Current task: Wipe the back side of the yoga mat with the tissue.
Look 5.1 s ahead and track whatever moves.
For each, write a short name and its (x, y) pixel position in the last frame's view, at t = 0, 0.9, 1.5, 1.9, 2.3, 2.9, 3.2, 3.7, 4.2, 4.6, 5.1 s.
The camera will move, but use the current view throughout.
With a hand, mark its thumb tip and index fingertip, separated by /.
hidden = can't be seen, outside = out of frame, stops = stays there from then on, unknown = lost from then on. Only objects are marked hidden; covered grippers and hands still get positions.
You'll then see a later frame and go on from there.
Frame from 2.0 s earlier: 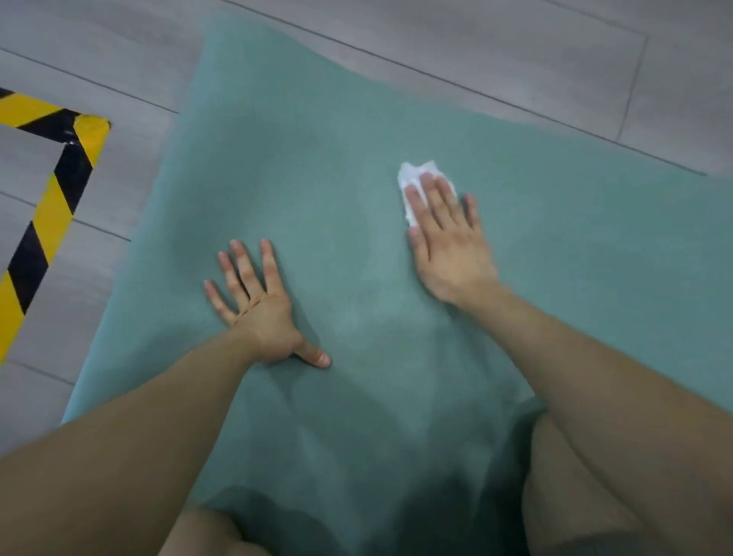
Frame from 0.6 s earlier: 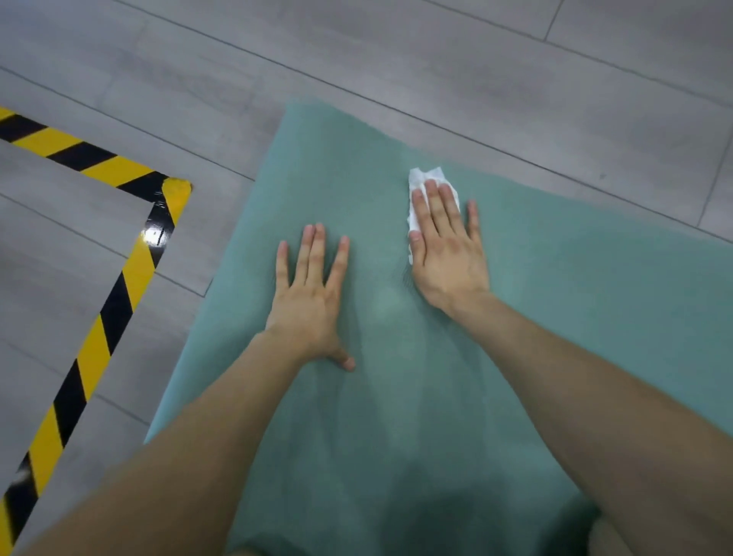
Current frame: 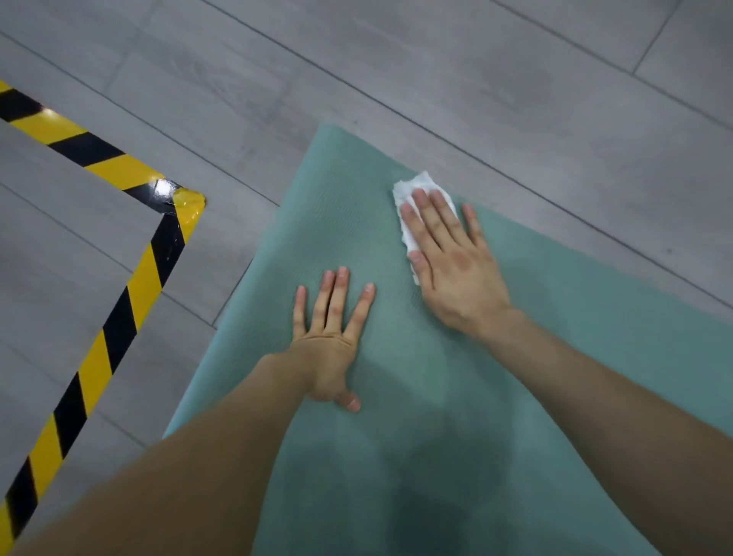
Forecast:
white tissue: (418, 201) (462, 212) (330, 297) (321, 293) (300, 285) (196, 363) (269, 196) (276, 240) (271, 373) (413, 337) (477, 237)
left hand: (358, 411)/(360, 280) (359, 397)/(362, 269) (303, 404)/(304, 381) (306, 406)/(306, 380) (268, 440)/(264, 413) (266, 443)/(266, 417) (265, 439)/(265, 413) (263, 438)/(263, 411) (262, 435)/(258, 408) (262, 444)/(259, 424) (342, 327)/(345, 308)
right hand: (417, 249)/(413, 200) (455, 253)/(459, 207) (357, 328)/(334, 289) (333, 319)/(316, 283) (314, 323)/(287, 288) (226, 380)/(189, 361) (263, 226)/(275, 194) (279, 279)/(274, 228) (284, 415)/(267, 372) (397, 375)/(403, 328) (457, 277)/(467, 227)

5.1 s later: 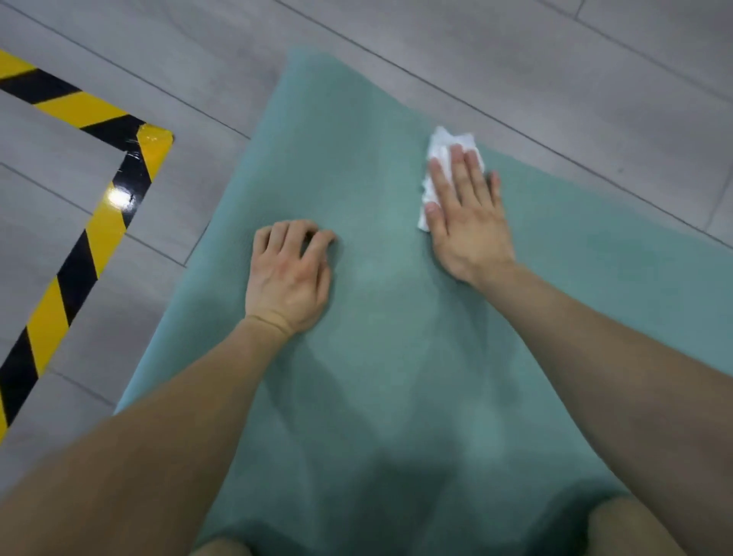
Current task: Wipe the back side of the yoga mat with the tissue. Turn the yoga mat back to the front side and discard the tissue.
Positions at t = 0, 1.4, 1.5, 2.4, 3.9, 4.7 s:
green yoga mat: (407, 350) (407, 350) (407, 350) (407, 350) (397, 365) (557, 403)
white tissue: (447, 158) (334, 119) (308, 181) (376, 352) outside outside
left hand: (321, 259)/(323, 241) (293, 455)/(248, 342) (289, 462)/(247, 347) (286, 464)/(255, 367) outside outside
right hand: (430, 198)/(437, 152) (303, 158)/(293, 145) (286, 223)/(278, 206) (375, 402)/(368, 364) outside outside

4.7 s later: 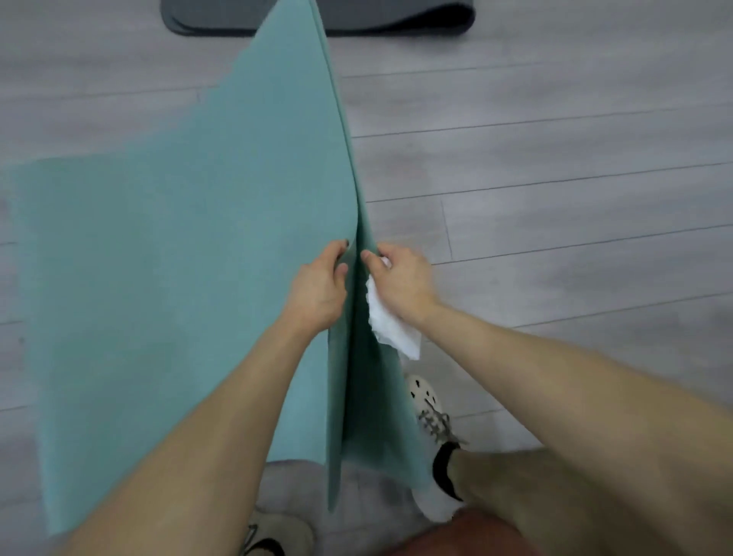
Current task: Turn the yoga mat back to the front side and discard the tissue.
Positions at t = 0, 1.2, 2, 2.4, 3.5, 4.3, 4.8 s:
green yoga mat: (218, 264) (359, 105) hidden hidden outside (377, 259) (377, 259)
white tissue: (389, 323) (732, 424) (101, 546) hidden outside outside outside
left hand: (341, 263)/(343, 250) (103, 365)/(139, 302) unknown
right hand: (369, 249)/(383, 273) (541, 219)/(619, 265) outside unknown

